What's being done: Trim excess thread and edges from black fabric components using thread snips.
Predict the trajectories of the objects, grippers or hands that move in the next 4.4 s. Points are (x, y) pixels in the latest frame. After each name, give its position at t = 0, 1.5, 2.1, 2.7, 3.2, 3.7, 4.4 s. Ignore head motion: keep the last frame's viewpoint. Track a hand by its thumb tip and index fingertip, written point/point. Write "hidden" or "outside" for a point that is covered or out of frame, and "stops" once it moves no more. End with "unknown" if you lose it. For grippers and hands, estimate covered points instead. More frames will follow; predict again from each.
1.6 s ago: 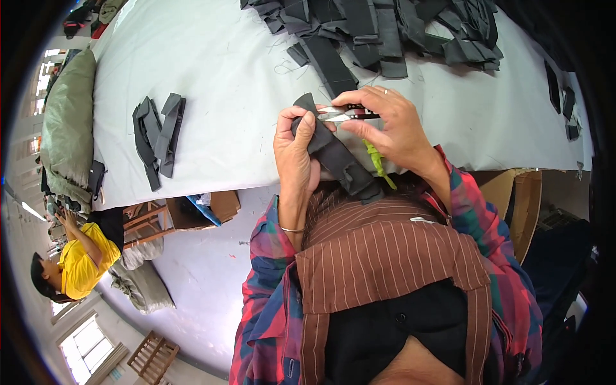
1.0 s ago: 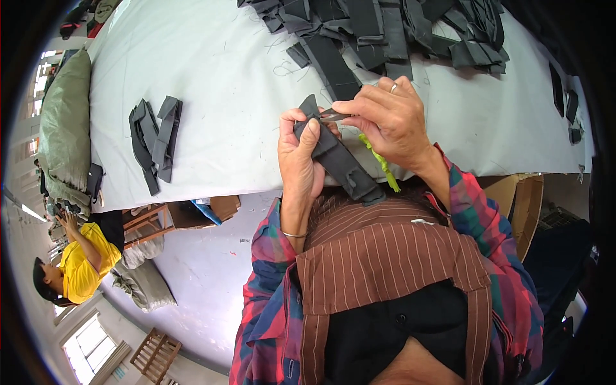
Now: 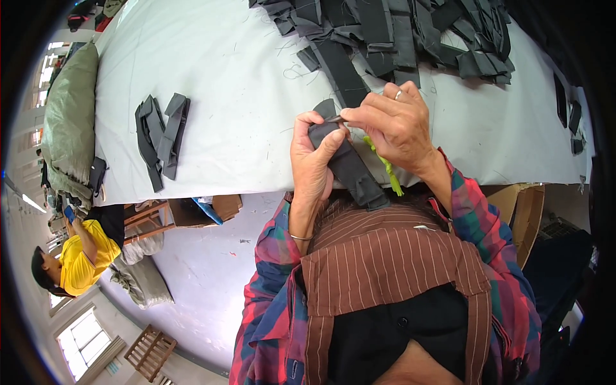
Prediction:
black sewn fabric strip: (346, 160) (349, 164) (347, 137) (319, 133) (299, 103) (292, 121) (307, 135)
thread snips with green ribbon: (348, 119) (350, 137) (384, 62) (374, 113) (371, 94) (351, 123) (345, 116)
left hand: (338, 132)/(320, 121) (300, 121)/(324, 100) (327, 142)/(343, 117) (306, 147)/(324, 95) (321, 146)/(330, 128) (308, 143)/(313, 124) (319, 163)/(323, 146)
right hand: (355, 121)/(352, 114) (348, 145)/(343, 125) (355, 74)/(351, 83) (352, 129)/(348, 127) (351, 112)/(338, 106) (350, 138)/(333, 113) (323, 133)/(323, 113)

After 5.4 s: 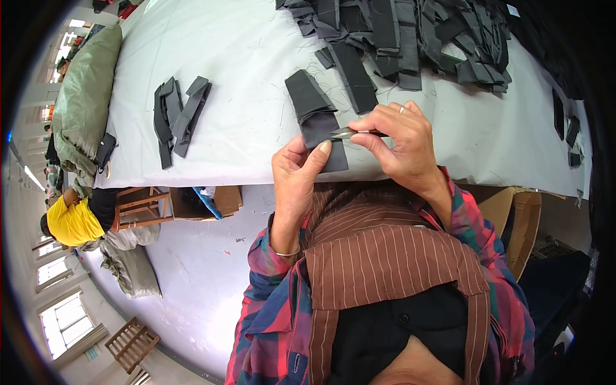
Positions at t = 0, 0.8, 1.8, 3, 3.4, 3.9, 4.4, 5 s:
black sewn fabric strip: (317, 119) (322, 121) (325, 111) (338, 125) (329, 138) (333, 139) (336, 131) (338, 131)
thread snips with green ribbon: (356, 133) (351, 139) (357, 134) (356, 131) (380, 130) (359, 137) (361, 129) (359, 130)
left hand: (326, 144)/(330, 135) (335, 149)/(337, 137) (337, 143)/(346, 132) (330, 150)/(328, 136) (316, 145)/(319, 132) (322, 149)/(326, 136) (326, 151)/(327, 143) (330, 155)/(329, 145)
right hand: (356, 139)/(360, 130) (350, 143)/(357, 133) (355, 129)/(341, 111) (350, 141)/(349, 123) (369, 145)/(365, 124) (359, 145)/(357, 130) (354, 136)/(356, 125) (351, 135)/(352, 124)

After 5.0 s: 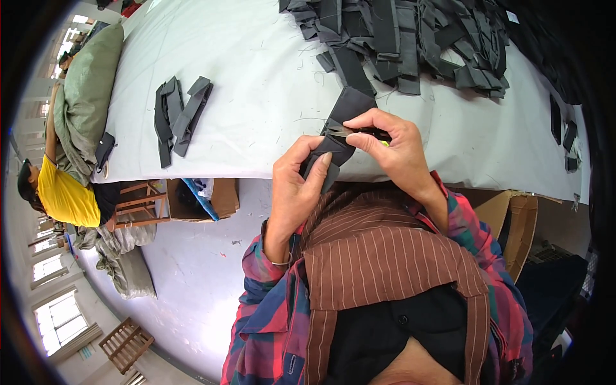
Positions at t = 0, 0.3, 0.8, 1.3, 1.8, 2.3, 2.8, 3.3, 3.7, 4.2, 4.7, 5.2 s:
black sewn fabric strip: (337, 133) (337, 133) (338, 135) (309, 121) (311, 125) (310, 125) (314, 122) (309, 125) (308, 123) (308, 118) (312, 124) (294, 133)
thread snips with green ribbon: (358, 133) (360, 134) (365, 132) (356, 142) (363, 129) (348, 149) (329, 138) (345, 134) (339, 142) (363, 140) (356, 153) (361, 145)
left hand: (329, 156)/(329, 147) (326, 156)/(327, 147) (325, 161)/(325, 149) (318, 159)/(311, 156) (321, 159)/(312, 137) (314, 141)/(323, 136) (320, 146)/(326, 137) (316, 147)/(317, 135) (313, 149)/(314, 134) (324, 148)/(325, 137) (301, 138)/(314, 122) (278, 130)/(276, 125)
right hand: (350, 137)/(351, 127) (352, 137)/(352, 127) (353, 141)/(355, 128) (350, 147)/(341, 135) (351, 137)/(352, 126) (338, 162)/(335, 145) (332, 139)/(332, 133) (344, 141)/(343, 129) (341, 141)/(341, 131) (339, 150)/(344, 143) (361, 155)/(362, 148) (354, 155)/(355, 139)

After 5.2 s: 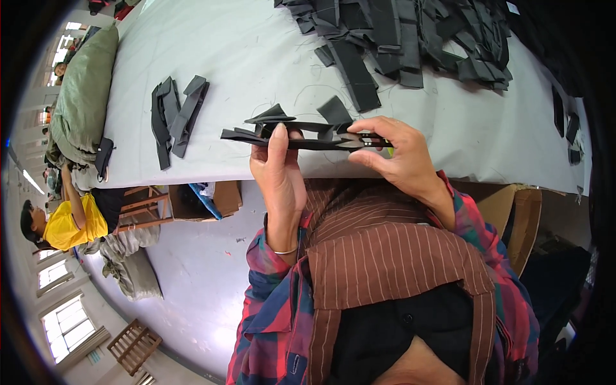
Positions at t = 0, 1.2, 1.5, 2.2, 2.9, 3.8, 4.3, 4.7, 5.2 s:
black sewn fabric strip: (294, 131) (295, 123) (296, 121) (301, 126) (309, 125) (303, 131) (322, 145) (324, 146) (326, 151)
thread snips with green ribbon: (364, 141) (369, 133) (366, 128) (363, 132) hidden (346, 109) (350, 110) (351, 109) (356, 111)
left hand: (277, 128)/(275, 123) (299, 135)/(277, 118) (301, 136)/(282, 119) (315, 142)/(287, 124) (324, 145)/(294, 123) (292, 126)/(274, 99) (310, 132)/(305, 106) (309, 130)/(305, 105) (312, 133)/(310, 108)
right hand: (357, 151)/(358, 135) (363, 137)/(362, 126) (360, 134)/(362, 123) (360, 135)/(360, 127) (354, 135)/(346, 130) (357, 115)/(344, 103) (359, 116)/(351, 102) (357, 114)/(349, 102) (361, 117)/(354, 105)

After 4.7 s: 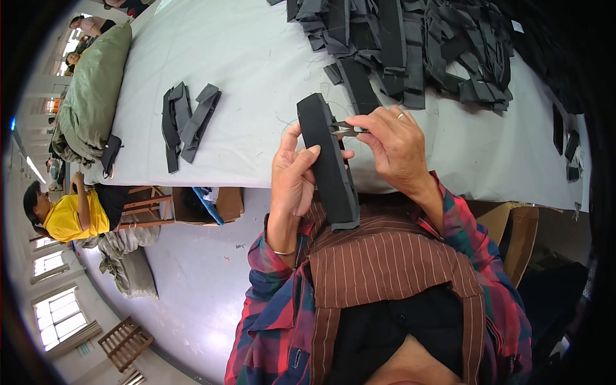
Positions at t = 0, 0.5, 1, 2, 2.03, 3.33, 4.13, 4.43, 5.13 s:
black sewn fabric strip: (329, 162) (331, 167) (332, 169) (339, 176) (339, 176) (336, 188) (328, 171) (328, 170) (336, 172)
thread snips with green ribbon: (356, 129) (361, 130) (360, 134) (357, 125) (357, 123) (385, 116) (360, 169) (350, 169) (351, 156)
left hand: (316, 146)/(314, 122) (319, 149)/(318, 125) (321, 149)/(319, 126) (339, 158)/(329, 130) (339, 158)/(330, 131) (338, 170)/(331, 135) (320, 149)/(307, 125) (324, 152)/(307, 123) (339, 165)/(324, 125)
right hand: (362, 134)/(355, 122) (366, 137)/(359, 125) (366, 140)/(359, 128) (360, 131)/(357, 124) (362, 128)/(359, 120) (381, 121)/(376, 110) (349, 182)/(345, 161) (347, 173)/(347, 164) (346, 156)/(350, 151)

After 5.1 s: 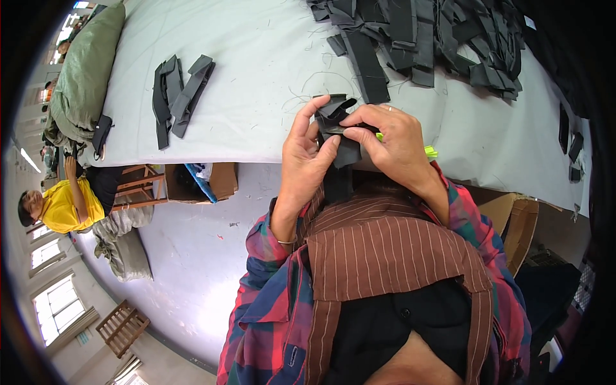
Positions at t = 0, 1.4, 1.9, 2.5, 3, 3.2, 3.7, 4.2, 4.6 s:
black sewn fabric strip: (337, 146) (332, 146) (332, 146) (346, 137) (337, 138) (335, 144) (340, 156) (339, 163) (336, 163)
thread snips with green ribbon: (354, 130) (370, 129) (368, 128) (375, 96) (360, 139) (357, 138) (370, 124) (379, 122) (377, 144)
left hand: (340, 139)/(325, 96) (335, 140)/(321, 101) (337, 140)/(325, 102) (357, 155)/(327, 100) (324, 119)/(337, 125) (321, 116)/(337, 124) (331, 129)/(334, 147) (331, 139)/(332, 156) (328, 138)/(327, 158)
right hand: (349, 130)/(353, 124) (364, 130)/(366, 125) (365, 130)/(368, 124) (360, 102)/(360, 96) (364, 139)/(350, 125) (368, 137)/(348, 122) (372, 129)/(368, 115) (378, 127)/(380, 118) (381, 146)/(381, 139)

